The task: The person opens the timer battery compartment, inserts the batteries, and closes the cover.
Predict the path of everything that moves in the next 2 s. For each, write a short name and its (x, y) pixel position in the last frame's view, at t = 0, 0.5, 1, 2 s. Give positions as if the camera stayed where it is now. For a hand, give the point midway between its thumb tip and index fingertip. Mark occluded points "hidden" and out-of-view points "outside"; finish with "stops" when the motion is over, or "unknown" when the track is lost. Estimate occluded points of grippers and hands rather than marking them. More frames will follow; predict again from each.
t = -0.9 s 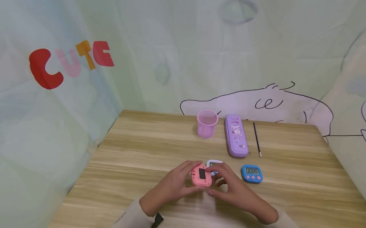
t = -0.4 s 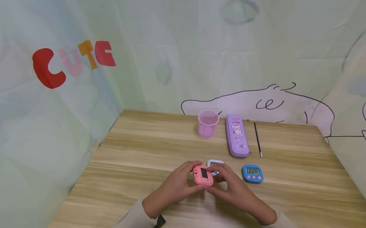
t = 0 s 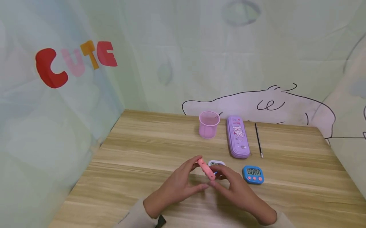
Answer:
pink digital timer: (206, 169) (207, 166) (207, 172) (189, 166)
left hand: (198, 168) (195, 166) (194, 171) (179, 165)
right hand: (202, 173) (206, 171) (203, 171) (188, 166)

